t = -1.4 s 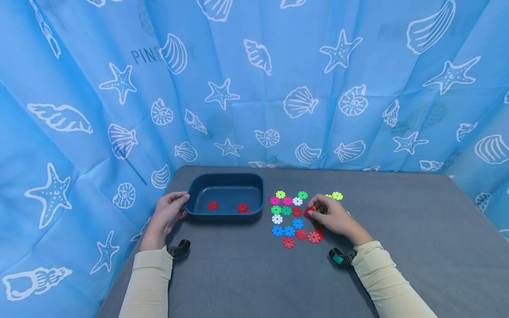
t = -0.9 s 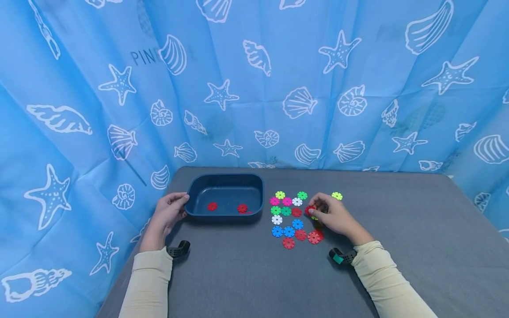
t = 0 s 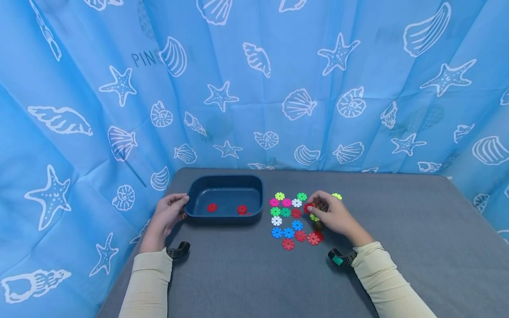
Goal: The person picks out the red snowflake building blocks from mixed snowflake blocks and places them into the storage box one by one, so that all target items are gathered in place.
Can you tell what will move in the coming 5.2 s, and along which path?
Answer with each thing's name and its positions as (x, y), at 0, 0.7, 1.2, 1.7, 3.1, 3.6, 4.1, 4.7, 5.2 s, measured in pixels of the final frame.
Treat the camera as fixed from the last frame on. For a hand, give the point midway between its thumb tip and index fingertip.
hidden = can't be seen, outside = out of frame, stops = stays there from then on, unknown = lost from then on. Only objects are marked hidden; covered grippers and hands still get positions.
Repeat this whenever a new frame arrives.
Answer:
red snowflake block: (309, 208) (308, 206) (307, 204) (306, 203) (271, 194) (262, 196) (251, 213) stops
right hand: (314, 207) (312, 206) (312, 204) (310, 202) (276, 194) (267, 194) (267, 194) (283, 188) (294, 194)

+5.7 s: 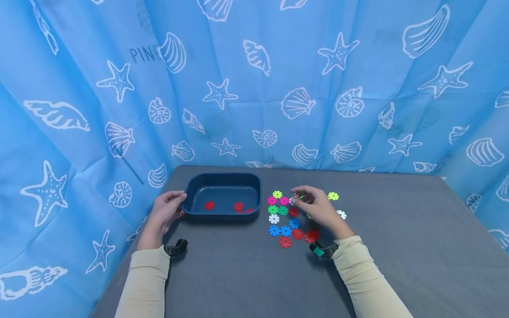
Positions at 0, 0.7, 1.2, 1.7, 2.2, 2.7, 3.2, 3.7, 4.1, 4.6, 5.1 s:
right hand: (297, 197) (297, 206) (297, 209) stops

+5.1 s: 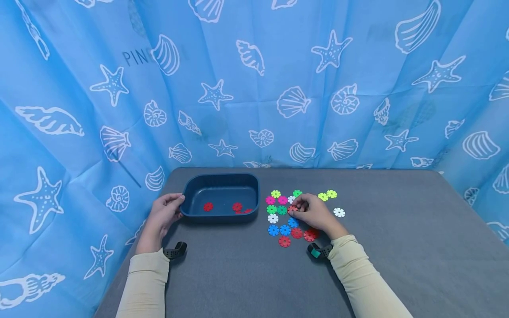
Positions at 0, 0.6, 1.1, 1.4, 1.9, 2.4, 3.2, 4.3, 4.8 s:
red snowflake block: (292, 210) (293, 209) (293, 207) (293, 205) (291, 199) (290, 196) (287, 194) (273, 190) (262, 191)
right hand: (297, 210) (297, 210) (297, 208) (297, 206) (296, 201) (294, 198) (291, 196) (279, 191) (267, 190)

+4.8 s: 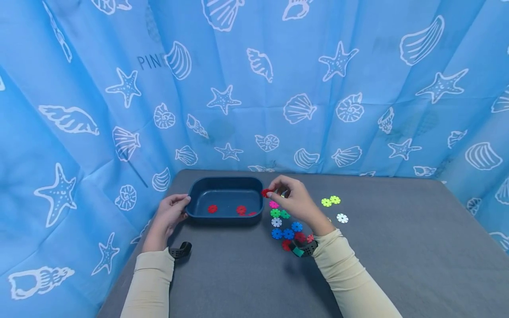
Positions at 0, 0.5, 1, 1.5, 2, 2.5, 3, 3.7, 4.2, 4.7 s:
red snowflake block: (267, 193) (259, 194) (253, 205) stops
right hand: (273, 193) (265, 193) (261, 192) (274, 191) (291, 194) (308, 204) (315, 220) (319, 233) stops

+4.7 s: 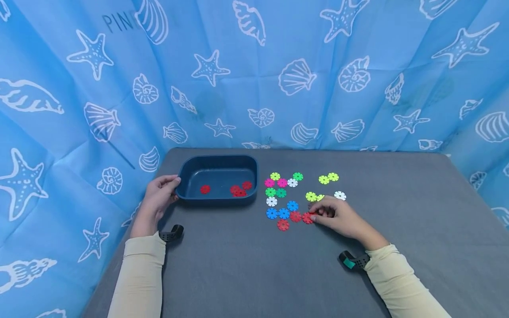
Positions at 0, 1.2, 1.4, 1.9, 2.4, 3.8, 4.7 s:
red snowflake block: (309, 218) (311, 214) (311, 214) (311, 213) (312, 210) (274, 178) (255, 176)
right hand: (315, 216) (318, 214) (318, 212) (317, 211) (318, 208) (282, 178) (262, 174)

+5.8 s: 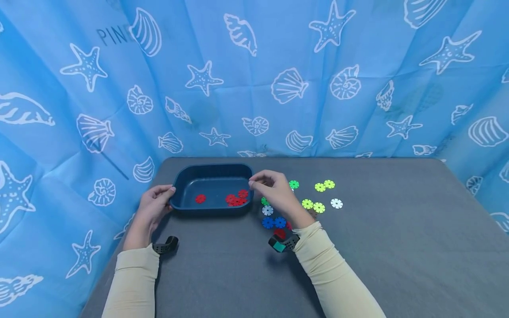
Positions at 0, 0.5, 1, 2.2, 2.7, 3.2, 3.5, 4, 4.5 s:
right hand: (255, 182) (258, 182) (279, 179) (312, 216) (313, 221) (313, 223) (312, 224) stops

